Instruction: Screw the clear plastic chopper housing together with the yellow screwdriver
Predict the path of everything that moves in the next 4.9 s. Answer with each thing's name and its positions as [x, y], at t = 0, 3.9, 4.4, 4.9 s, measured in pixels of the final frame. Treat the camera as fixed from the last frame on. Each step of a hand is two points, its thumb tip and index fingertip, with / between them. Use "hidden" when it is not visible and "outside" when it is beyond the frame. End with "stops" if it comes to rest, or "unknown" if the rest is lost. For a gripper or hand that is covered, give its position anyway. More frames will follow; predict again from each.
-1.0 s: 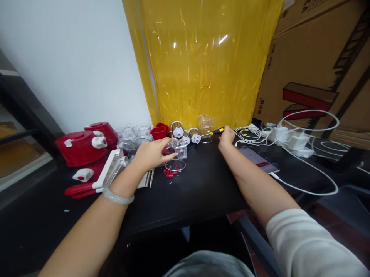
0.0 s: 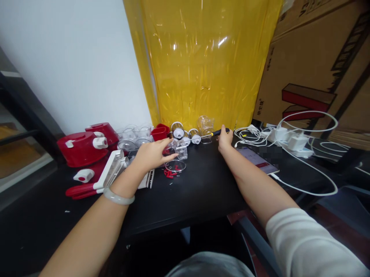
clear plastic chopper housing: [176, 154] [177, 139] [188, 146] [188, 147]
left hand: [176, 154]/[172, 140] [179, 141]/[172, 128] [188, 145]/[182, 134] [187, 147]/[183, 135]

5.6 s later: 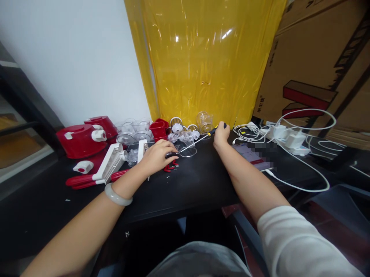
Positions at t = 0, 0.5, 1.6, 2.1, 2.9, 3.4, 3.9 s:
yellow and black screwdriver: [212, 132] [213, 130] [219, 130] [224, 129] [223, 126] [221, 126] [220, 127]
clear plastic chopper housing: [186, 143] [186, 143] [185, 142] [170, 136] [169, 139] [169, 139] [166, 138]
left hand: [178, 157]/[177, 154] [176, 160]/[174, 161] [180, 148]/[176, 136] [163, 140]/[159, 132] [156, 132]/[159, 135] [157, 133]/[158, 133] [158, 135]/[155, 128]
right hand: [222, 123]/[219, 125] [223, 122]/[221, 124] [230, 122]/[226, 124] [234, 125]/[230, 126] [234, 121]/[230, 123] stops

